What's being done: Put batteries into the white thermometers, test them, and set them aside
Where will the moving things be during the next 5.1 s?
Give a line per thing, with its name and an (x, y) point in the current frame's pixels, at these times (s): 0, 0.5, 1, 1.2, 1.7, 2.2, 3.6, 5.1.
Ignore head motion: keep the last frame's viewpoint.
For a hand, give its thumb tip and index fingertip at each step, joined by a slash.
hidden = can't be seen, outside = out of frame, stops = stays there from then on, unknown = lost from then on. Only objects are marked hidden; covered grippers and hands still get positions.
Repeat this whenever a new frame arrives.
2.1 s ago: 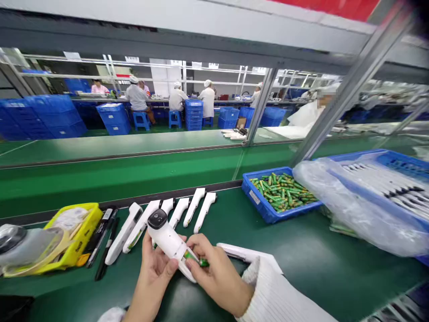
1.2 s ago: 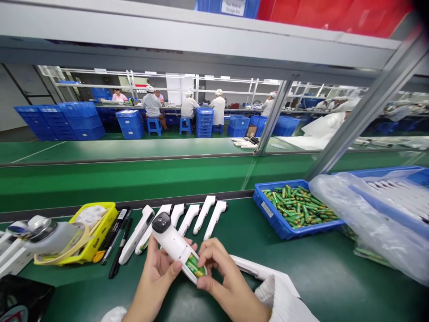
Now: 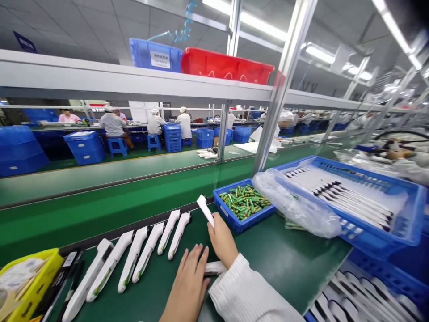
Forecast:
white thermometer: (207, 213) (197, 223) stops
white thermometer: (213, 268) (180, 273) (138, 278) (125, 280) (124, 276) (111, 273) (133, 273) (189, 225)
white thermometer: (88, 278) (88, 278) (88, 278) (88, 278) (88, 278) (88, 278) (88, 278) (112, 283)
pair of green batteries: hidden hidden hidden (217, 199) (159, 282) (145, 289) (160, 290) hidden
right hand: (211, 223)/(207, 221) (235, 211)/(230, 205) (232, 197)/(231, 192) (214, 202)/(213, 195) (155, 280)/(158, 282) (149, 293)/(136, 284) (148, 314)/(157, 284) (192, 225)/(191, 218)

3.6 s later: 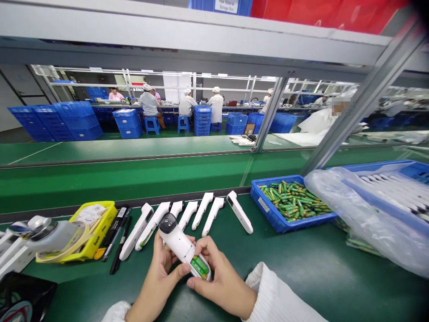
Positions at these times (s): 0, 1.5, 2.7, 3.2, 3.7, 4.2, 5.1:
white thermometer: (184, 247) (233, 212) (206, 247) (203, 253) (204, 252) (202, 251) (190, 258)
white thermometer: (136, 232) (158, 246) (180, 254) (179, 255) (181, 255) (180, 257) (170, 260)
left hand: (189, 259)/(172, 227) (163, 233)/(166, 223) (184, 250)/(168, 221) (181, 256)/(168, 224) (181, 256)/(169, 224) (183, 257)/(168, 223) (184, 258)/(159, 225)
right hand: (189, 284)/(198, 260) (232, 212)/(229, 205) (198, 253)/(196, 236) (203, 256)/(195, 236) (202, 255)/(196, 237) (201, 256)/(193, 235) (185, 283)/(183, 291)

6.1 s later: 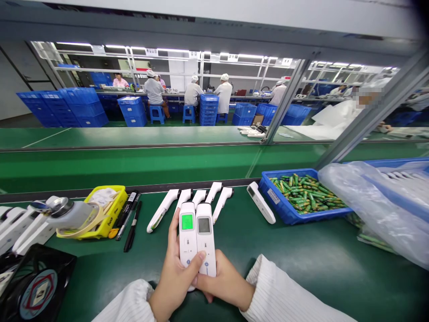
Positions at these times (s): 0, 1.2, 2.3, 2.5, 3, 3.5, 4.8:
white thermometer: (206, 243) (213, 244) (201, 244) (198, 249) (217, 250) (227, 257) (213, 261)
white thermometer: (188, 243) (194, 243) (171, 231) (150, 230) (195, 242) (197, 245) (191, 250)
left hand: (202, 243)/(174, 211) (193, 242)/(183, 212) (176, 225)/(156, 202) (157, 224)/(136, 201) (193, 238)/(176, 209) (196, 243)/(176, 211) (187, 246)/(169, 216)
right hand: (183, 283)/(184, 269) (196, 272)/(188, 247) (195, 269)/(196, 261) (199, 263)/(196, 257) (202, 271)/(195, 250) (201, 275)/(194, 241) (193, 280)/(190, 254)

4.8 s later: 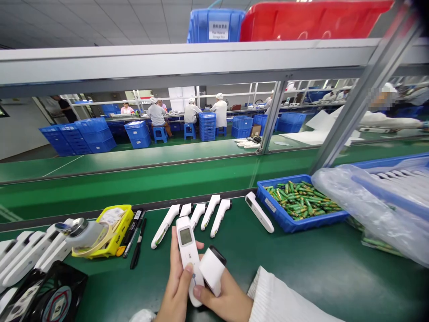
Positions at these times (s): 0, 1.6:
white thermometer: (212, 272) outside
white thermometer: (190, 260) outside
left hand: (185, 255)/(170, 230) outside/(156, 312)

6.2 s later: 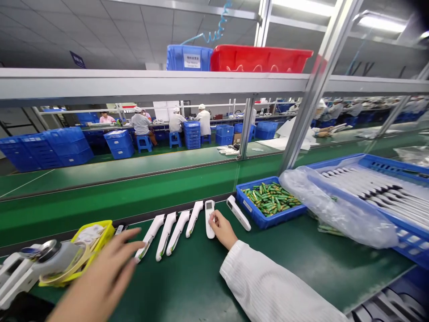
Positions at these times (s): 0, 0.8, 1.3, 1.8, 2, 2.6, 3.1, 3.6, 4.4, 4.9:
white thermometer: (194, 218) (178, 252) (179, 259) (176, 263) (180, 261) (181, 260) (184, 259) (179, 258) (173, 260) (174, 261)
white thermometer: (210, 219) (218, 232) (208, 244) (213, 247) (207, 246) (200, 251) (202, 248) (197, 246) (188, 254) (188, 256)
left hand: (138, 249)/(141, 240) (189, 250)/(183, 236) (186, 246)/(192, 249) (181, 245)/(173, 233) (185, 246)/(172, 231) (184, 252)/(169, 234) (184, 253)/(169, 233) (181, 251)/(167, 230) (183, 253)/(160, 233) (183, 252)/(162, 233)
right hand: (208, 221)/(211, 221) (216, 219)/(212, 222) (202, 234)/(203, 238) (206, 231)/(205, 237) (198, 243)/(200, 237) (200, 249)/(192, 236) (199, 249)/(192, 238) (196, 250)/(188, 238) (187, 268)/(192, 286) (186, 270)/(181, 281)

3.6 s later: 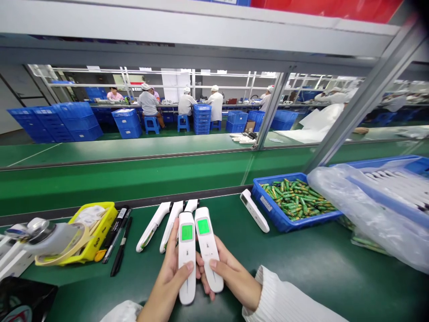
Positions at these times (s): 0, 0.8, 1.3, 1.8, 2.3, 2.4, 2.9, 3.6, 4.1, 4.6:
white thermometer: (209, 250) (197, 256) (198, 259) (200, 260) (202, 261) (203, 260) (204, 261) (213, 261) (210, 262) (209, 262)
left hand: (191, 254)/(174, 223) (193, 256)/(166, 225) (193, 255)/(167, 226) (194, 258)/(169, 225) (195, 258)/(171, 228) (198, 259)/(172, 228) (200, 259)/(172, 227) (188, 257)/(180, 226) stops
right hand: (209, 256)/(198, 236) (197, 276)/(200, 293) (196, 279)/(188, 285) (196, 278)/(192, 295) (191, 284)/(189, 288) (190, 290)/(187, 291) (184, 293)/(184, 290) (194, 294)/(192, 268) (193, 292)/(190, 279) (193, 294)/(188, 278)

